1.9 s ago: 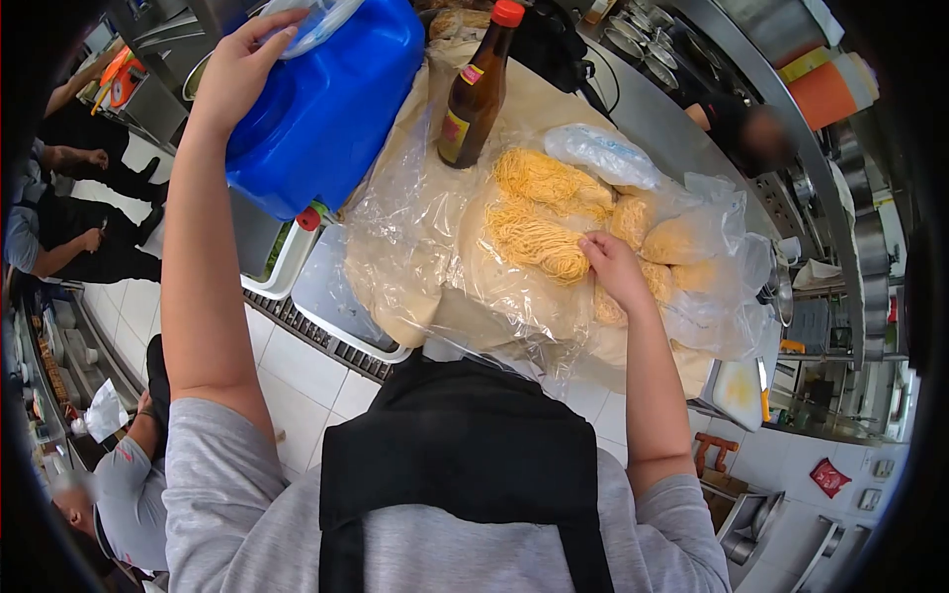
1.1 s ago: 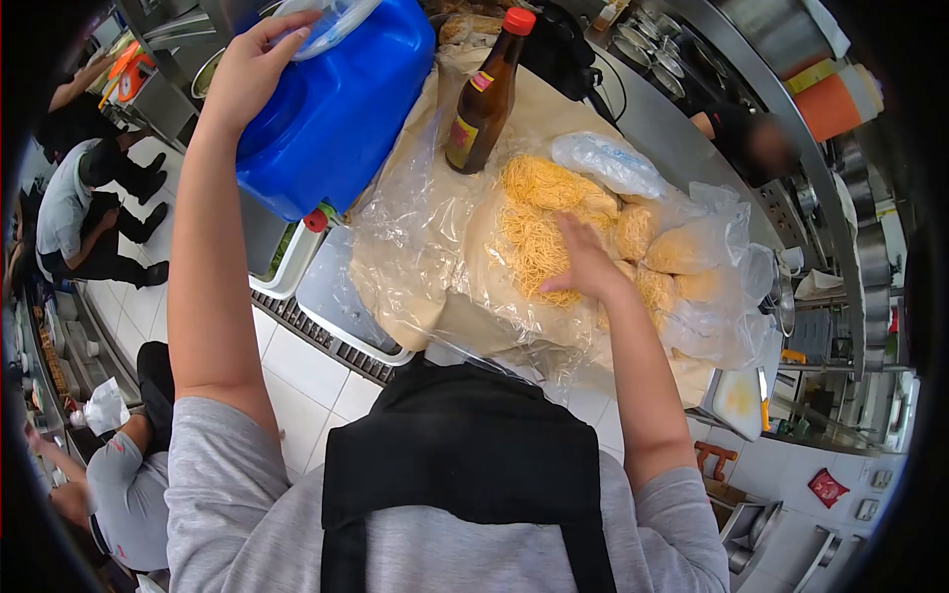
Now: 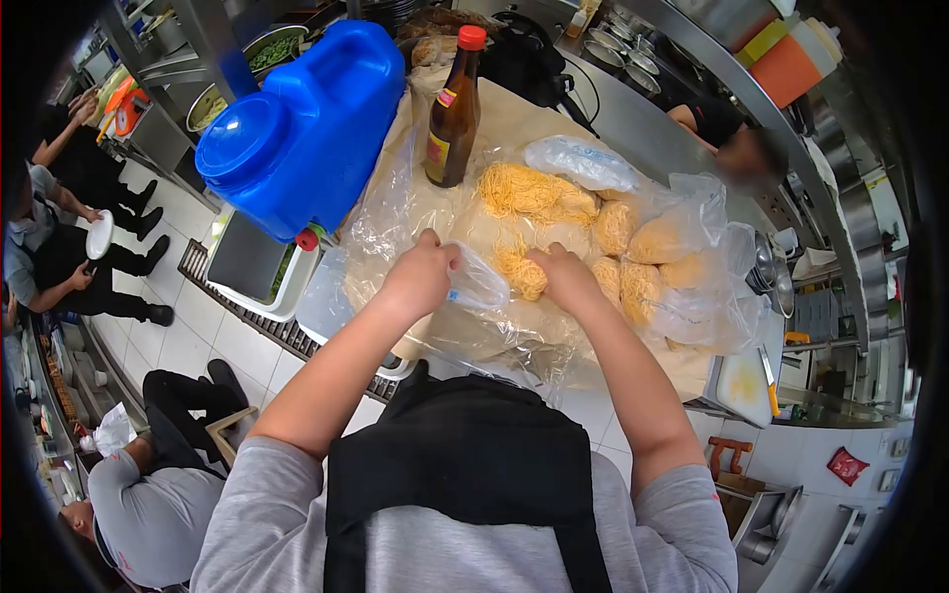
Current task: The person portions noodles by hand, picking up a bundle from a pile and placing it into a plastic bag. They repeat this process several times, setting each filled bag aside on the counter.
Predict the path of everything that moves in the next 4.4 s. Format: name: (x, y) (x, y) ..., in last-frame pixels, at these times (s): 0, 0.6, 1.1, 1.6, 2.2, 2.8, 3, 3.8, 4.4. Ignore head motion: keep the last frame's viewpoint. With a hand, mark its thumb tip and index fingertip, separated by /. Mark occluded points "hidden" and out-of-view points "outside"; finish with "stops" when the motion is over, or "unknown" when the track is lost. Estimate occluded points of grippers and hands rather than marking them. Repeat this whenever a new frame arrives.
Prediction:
yellow noodle bundle: (520, 271) (522, 255) (518, 277) (518, 253) (522, 257) (536, 261) (530, 256) (552, 259) (560, 268)
clear plastic bag: (474, 279) (507, 285) (512, 296) (513, 275) (517, 275) (522, 264) (519, 262) (553, 256) (566, 248)
left hand: (437, 272)/(451, 260) (517, 271)/(525, 256) (508, 286)/(532, 255) (504, 244)/(501, 241) (516, 241)/(514, 239) (523, 243)/(519, 254) (512, 236)/(511, 242) (512, 242)/(526, 241) (526, 233)/(513, 228)
right hand: (546, 288)/(531, 253) (536, 272)/(541, 227) (527, 300)/(519, 287) (539, 263)/(532, 247) (545, 268)/(529, 247) (547, 266)/(539, 258) (536, 263)/(535, 251) (571, 238)/(580, 228) (595, 260)/(601, 247)

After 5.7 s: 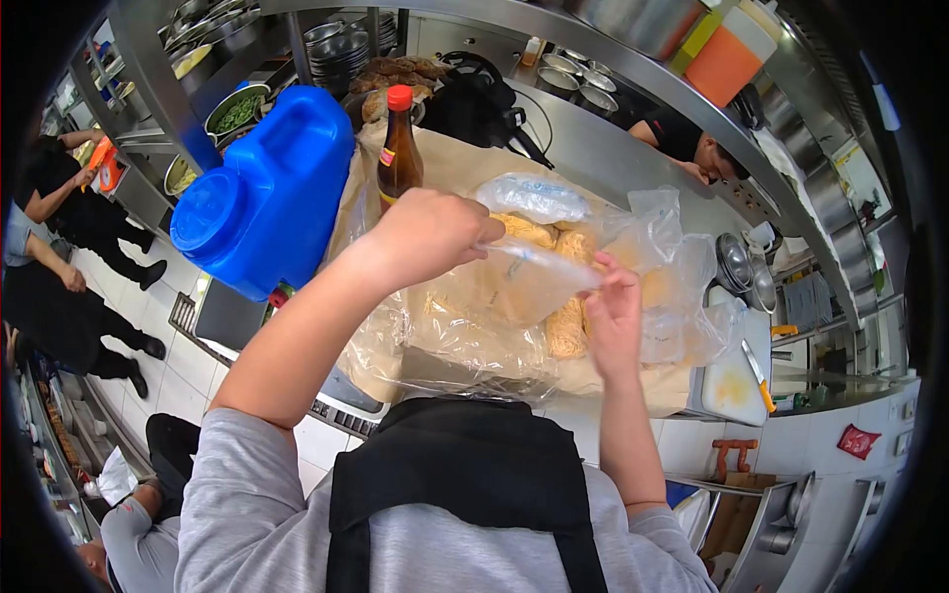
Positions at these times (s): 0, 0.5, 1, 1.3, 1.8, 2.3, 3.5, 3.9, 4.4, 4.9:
yellow noodle bundle: (526, 294) (605, 285) (654, 258) (646, 248) stops
clear plastic bag: (537, 276) (635, 252) (672, 246) (657, 225) stops
pack of plastic bags: (534, 199) (534, 199) (534, 199) (534, 199) (516, 210) (526, 259) (498, 202) (523, 188) stops
clear plastic bag: hidden hidden hidden hidden hidden hidden (654, 282) (666, 265) (559, 262) (464, 291)
left hand: (479, 257)/(471, 243) (429, 209)/(405, 218) (346, 257)/(328, 265) (334, 274)/(317, 282) (405, 273)/(386, 237) (503, 244)/(497, 225) (470, 206)/(455, 193) (581, 277)/(543, 213) (506, 197)/(508, 179) (447, 291)/(429, 250)
right hand: (573, 297)/(583, 278) (663, 251)/(647, 255) (671, 266)/(674, 261) (579, 213)/(587, 191) (544, 239)/(542, 225) (570, 300)/(591, 276) (712, 310)/(705, 300) (685, 319)/(684, 313) (606, 343)/(620, 320) (551, 279)/(554, 269)

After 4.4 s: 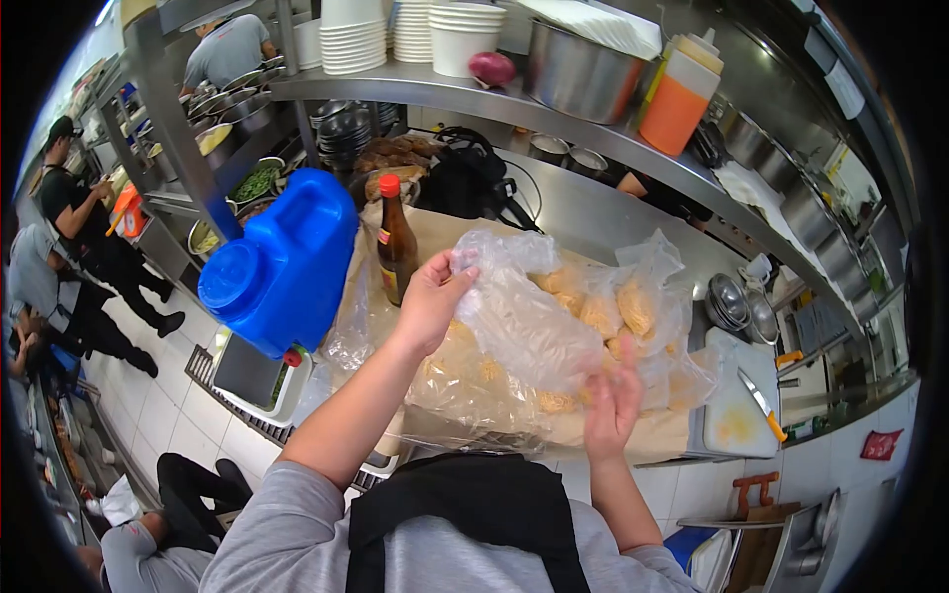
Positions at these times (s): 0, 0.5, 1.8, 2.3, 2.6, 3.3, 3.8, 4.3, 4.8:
clear plastic bag: (526, 323) (443, 351) (268, 223) stops
yellow noodle bundle: hidden hidden (509, 300) (499, 344) (474, 357) (457, 312) (467, 359) (456, 360) (456, 353)
left hand: (479, 270)/(482, 254) (427, 351)/(410, 317) (241, 238)/(244, 215) stops
right hand: (574, 391)/(584, 370) (522, 338)/(523, 329) (526, 305)/(525, 287) (512, 309)/(511, 302) (507, 337)/(514, 325) (473, 313)/(477, 303) (504, 342)/(511, 320) (480, 332)/(485, 316) (466, 332)/(468, 325)

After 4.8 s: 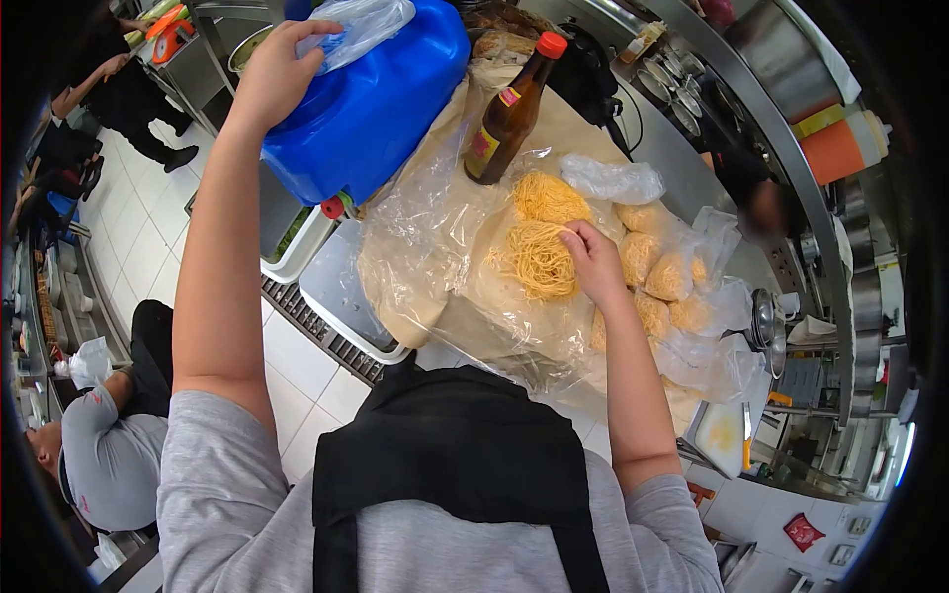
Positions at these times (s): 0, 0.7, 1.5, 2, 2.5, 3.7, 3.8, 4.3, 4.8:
clear plastic bag: (362, 30) (365, 31) (368, 30) (361, 32) (483, 246) (503, 308) (503, 307) (518, 289) (539, 268)
yellow noodle bundle: (540, 258) (529, 254) (519, 253) (519, 251) (549, 268) (520, 276) (520, 275) (534, 267) (541, 263)
right hand: (559, 238)/(560, 231) (556, 285)/(557, 250) (523, 255)/(531, 240) (513, 270)/(526, 218) (563, 295)/(560, 258) (531, 318)/(537, 290) (533, 316)/(534, 292) (544, 301)/(543, 278) (574, 287)/(577, 260)

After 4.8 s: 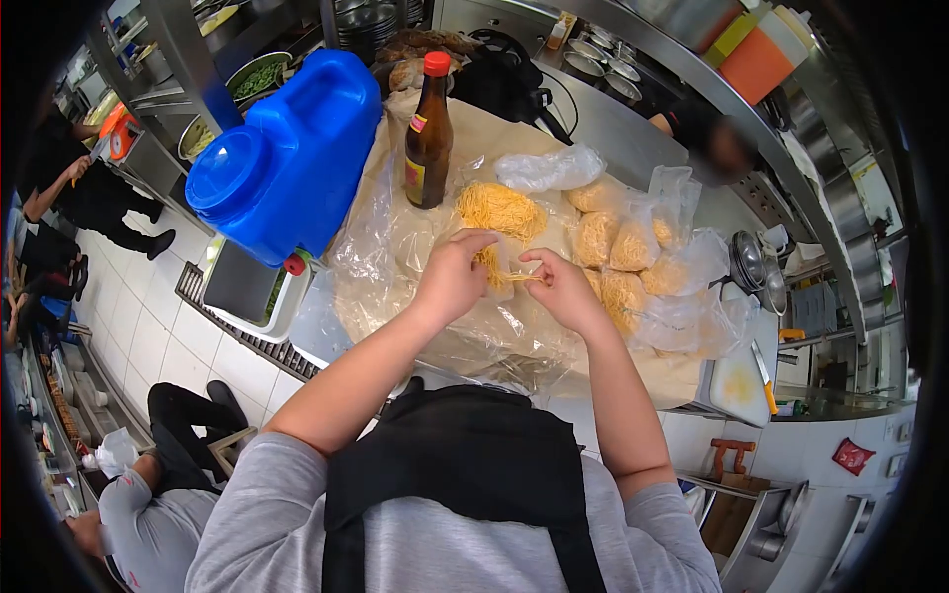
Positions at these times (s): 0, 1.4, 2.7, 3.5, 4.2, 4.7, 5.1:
pack of plastic bags: (550, 169) (550, 169) (532, 225) (631, 249) (636, 277) (652, 299) (704, 322)
clear plastic bag: (503, 273) (654, 215) (686, 228) stops
yellow noodle bundle: (495, 268) (612, 242) (670, 241) stops
left hand: (474, 258)/(492, 231) (459, 206)/(486, 168) (480, 220)/(478, 218) (602, 212)/(603, 206) (630, 240)/(623, 217) (655, 275)/(649, 250) (536, 146)/(540, 147)
right hand: (527, 283)/(525, 257) (687, 220)/(683, 207) (555, 265)/(558, 257) (701, 328)/(702, 325) (681, 336)/(667, 293) (683, 325)/(684, 305) (740, 350)/(737, 335)

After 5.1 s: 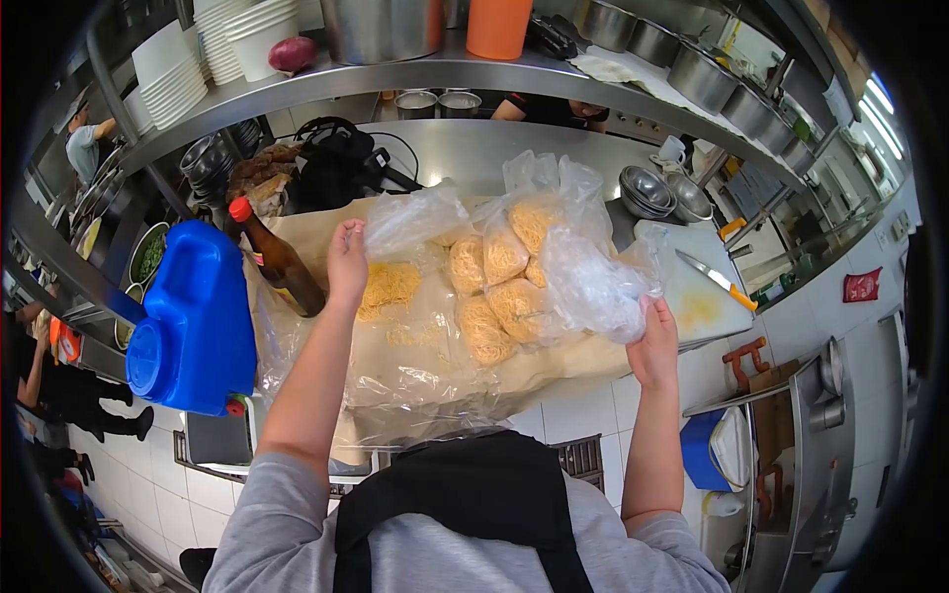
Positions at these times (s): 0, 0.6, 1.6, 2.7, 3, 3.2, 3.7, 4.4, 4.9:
pack of plastic bags: (596, 288) (451, 224) (409, 260) stops
clear plastic bag: (415, 219) (315, 227) (409, 329) (306, 402) (299, 379) (300, 377) (290, 406) (302, 404) (300, 407)
yellow noodle bundle: (390, 286) (390, 286) (390, 286) (358, 287) (364, 333) (372, 347) (376, 335) (385, 340) (383, 318)
left hand: (358, 223)/(364, 220) (275, 291)/(266, 264) (393, 408)/(392, 372) (285, 418)/(286, 399) (281, 397)/(281, 374) (287, 397)/(283, 376) (303, 426)/(274, 407) (323, 427)/(292, 411) (320, 430)/(288, 414)
right hand: (643, 295)/(634, 282) (452, 241)/(457, 234) (418, 315)/(423, 299) (366, 285)/(356, 256) (380, 340)/(368, 311) (379, 352)/(373, 330) (389, 321)/(383, 313) (400, 341)/(391, 314) (390, 310)/(385, 300)

